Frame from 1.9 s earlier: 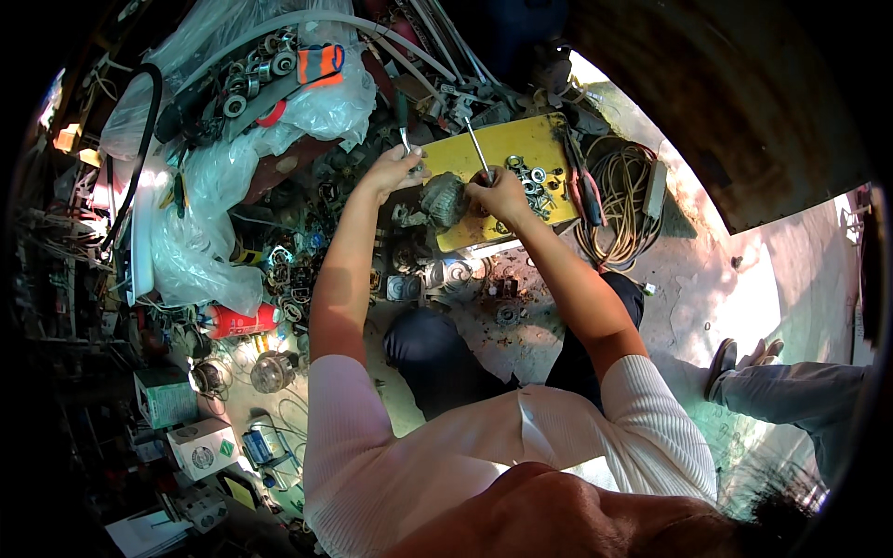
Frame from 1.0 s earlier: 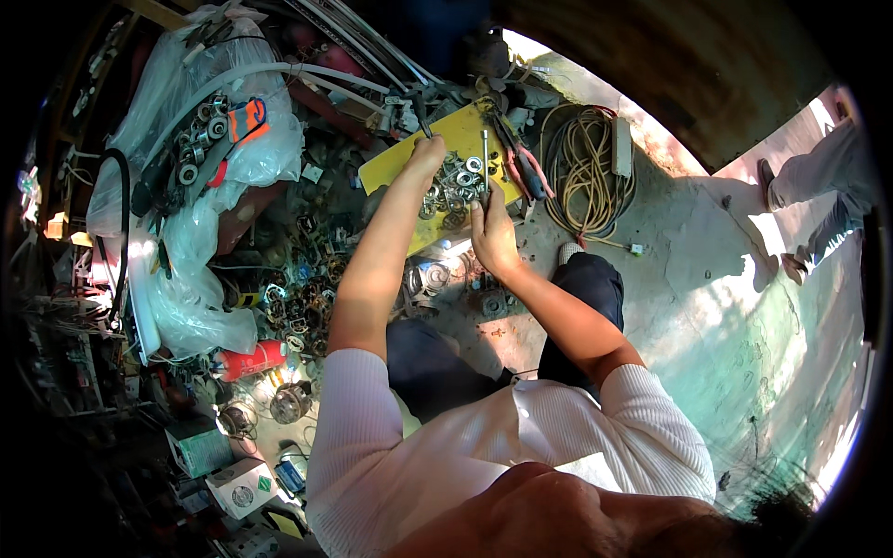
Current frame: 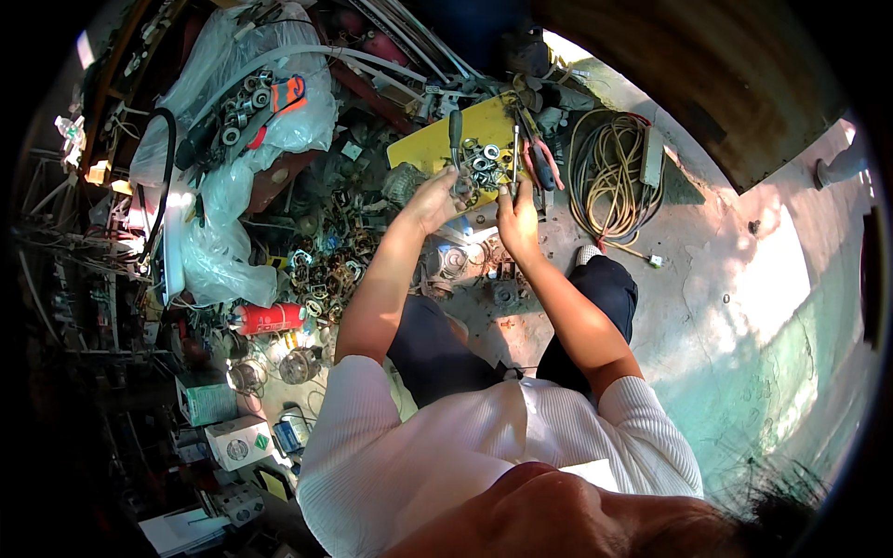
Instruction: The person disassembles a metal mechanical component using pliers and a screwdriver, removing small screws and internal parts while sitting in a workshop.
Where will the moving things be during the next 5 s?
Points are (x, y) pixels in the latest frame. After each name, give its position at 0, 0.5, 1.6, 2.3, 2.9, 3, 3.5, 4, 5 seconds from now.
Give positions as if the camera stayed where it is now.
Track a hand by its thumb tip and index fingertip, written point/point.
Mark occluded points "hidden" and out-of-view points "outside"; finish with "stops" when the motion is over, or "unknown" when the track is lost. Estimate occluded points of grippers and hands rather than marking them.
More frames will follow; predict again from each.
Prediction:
grey metal motor component: (402, 184) (402, 184) (404, 192) (368, 175) (382, 176) (387, 177) (394, 176) stops
red-handled screwdriver: (515, 167) (483, 209) (463, 160) (452, 173) (441, 179) (442, 183) (449, 171) (452, 159) (451, 166)
dark-handled hand tool: (455, 144) (355, 242) hidden hidden (338, 193) (344, 193) (359, 183) (364, 176) (372, 175)
left hand: (452, 168)/(465, 171) (365, 256)/(378, 254) (415, 188)/(394, 164) (377, 189)/(350, 179) (391, 184)/(368, 182) (399, 184)/(377, 182) (402, 188)/(377, 180) (408, 188)/(381, 173) (412, 186)/(384, 175)
right hand: (501, 192)/(510, 178) (484, 221)/(489, 199) (454, 173)/(455, 181) (453, 190)/(454, 191) (452, 196)/(453, 181) (455, 197)/(457, 182) (453, 181)/(455, 168) (462, 153)/(460, 163) (471, 162)/(461, 167)

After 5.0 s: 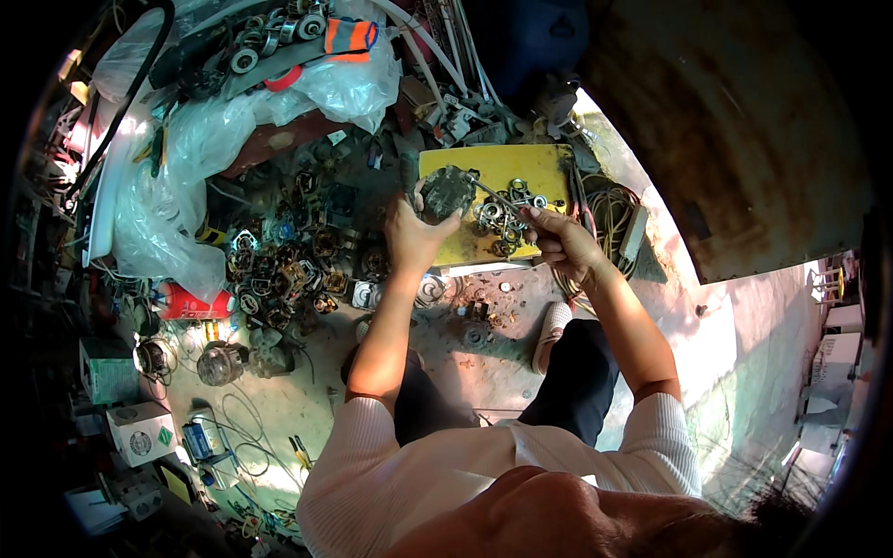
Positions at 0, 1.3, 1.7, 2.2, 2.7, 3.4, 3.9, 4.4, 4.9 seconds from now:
dark-handled hand tool: (410, 181) (396, 177) (403, 179) (393, 175) (386, 174) (392, 175) stops
left hand: (457, 213)/(425, 187) (448, 207)/(417, 182) stops
right hand: (538, 213)/(520, 212) (526, 220)/(526, 213) (533, 206)/(542, 194) (525, 207)/(533, 191) (517, 202)/(519, 185) (542, 179)/(519, 196) (533, 189)/(518, 199) (537, 183)/(518, 196) (532, 190)/(520, 188)

